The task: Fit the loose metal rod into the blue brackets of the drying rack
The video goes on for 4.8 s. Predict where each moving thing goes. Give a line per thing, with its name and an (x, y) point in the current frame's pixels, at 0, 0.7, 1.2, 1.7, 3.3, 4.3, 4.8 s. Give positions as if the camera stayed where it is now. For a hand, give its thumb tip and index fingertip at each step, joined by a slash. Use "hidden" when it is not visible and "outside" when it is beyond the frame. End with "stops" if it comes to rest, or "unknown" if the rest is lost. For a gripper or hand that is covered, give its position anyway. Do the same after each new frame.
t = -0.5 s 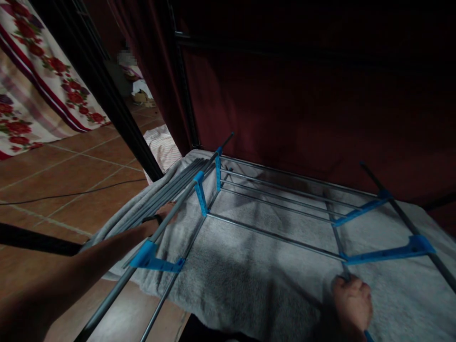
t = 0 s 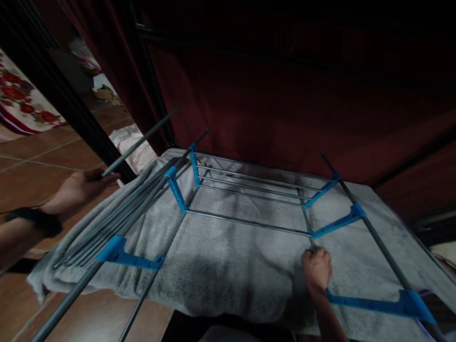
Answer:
loose metal rod: hidden (183, 167) (243, 192) (246, 218) (245, 242) (237, 236) (240, 238)
right hand: (312, 253)/(314, 251) (312, 253)/(313, 251) (312, 253)/(314, 251) (311, 253)/(313, 247) (301, 251)/(300, 251) (307, 241)/(307, 241) (310, 247)/(311, 247)

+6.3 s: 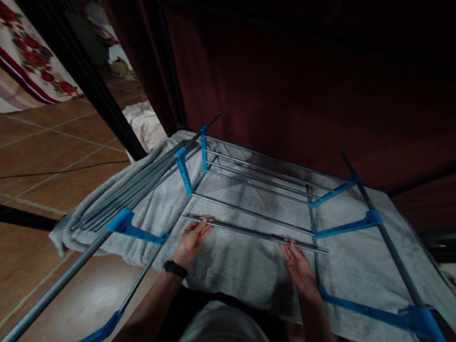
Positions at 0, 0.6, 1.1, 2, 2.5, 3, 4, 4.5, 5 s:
loose metal rod: (251, 234) (245, 231) (248, 232) (245, 235) (243, 236) (244, 241) (248, 230) (249, 226) (242, 227)
left hand: (208, 221)/(205, 220) (209, 227)/(210, 227) (226, 240)/(226, 231) (224, 241)/(223, 235) (225, 240)/(222, 237) (228, 243)/(224, 239) (228, 229)/(228, 224) (228, 227)/(227, 223) (223, 230)/(223, 225)

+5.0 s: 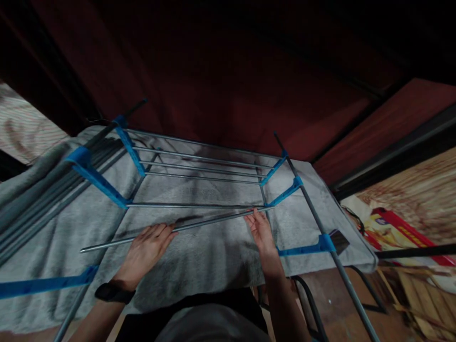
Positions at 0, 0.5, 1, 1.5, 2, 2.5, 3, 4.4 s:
loose metal rod: (196, 225) (197, 224) (195, 224) (196, 220) (201, 215) (210, 214) (211, 212) (210, 205)
left hand: (174, 236)/(175, 231) (175, 235)/(175, 230) (174, 235)/(178, 229) (180, 231)/(183, 222) (176, 220)/(184, 215) (179, 220)/(186, 214) (185, 215)/(186, 214) (180, 201)/(183, 201)
right hand: (255, 210)/(256, 213) (256, 210)/(258, 209) (256, 213)/(258, 211) (257, 210)/(259, 208) (259, 214)/(261, 216) stops

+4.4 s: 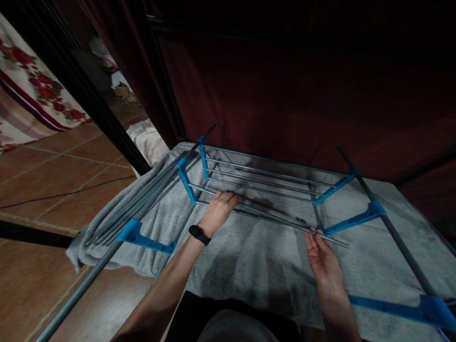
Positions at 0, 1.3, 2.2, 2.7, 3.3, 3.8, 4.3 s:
loose metal rod: (260, 213) (259, 205) (260, 201) (263, 199) (252, 190) stops
left hand: (235, 204)/(237, 205) (238, 198)/(241, 197) (235, 194)/(237, 194) (244, 197)/(249, 190) (320, 205)/(327, 203) (353, 223)/(354, 223) (355, 219)/(353, 218)
right hand: (317, 237)/(321, 238) (323, 235)/(328, 234) (324, 228)/(329, 229) (325, 224)/(331, 226) (328, 211)/(332, 213) unknown

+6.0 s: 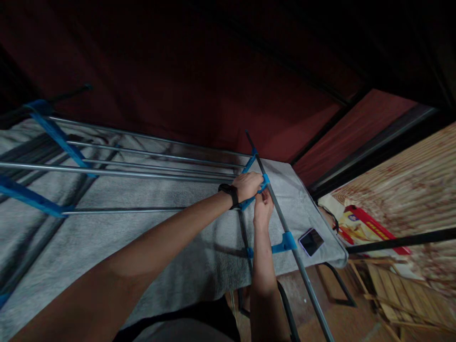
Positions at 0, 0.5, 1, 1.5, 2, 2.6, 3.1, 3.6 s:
left hand: (258, 188)/(258, 188) (237, 189)/(239, 181) (31, 211)/(6, 202) outside outside outside outside outside

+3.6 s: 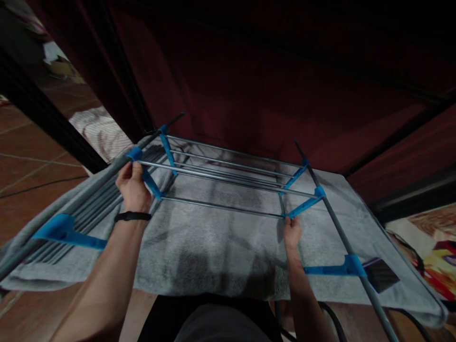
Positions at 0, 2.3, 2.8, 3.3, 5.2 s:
loose metal rod: (229, 180) (234, 180) (241, 180) (241, 180) (229, 177)
left hand: (138, 162)/(135, 163) (168, 201)/(166, 197) (166, 204)/(167, 197) (160, 188)/(148, 176) (141, 160)/(142, 154)
right hand: (288, 218)/(287, 217) (286, 220)/(286, 217) (284, 220)/(286, 217) (291, 220)/(296, 216) (310, 191)/(308, 192)

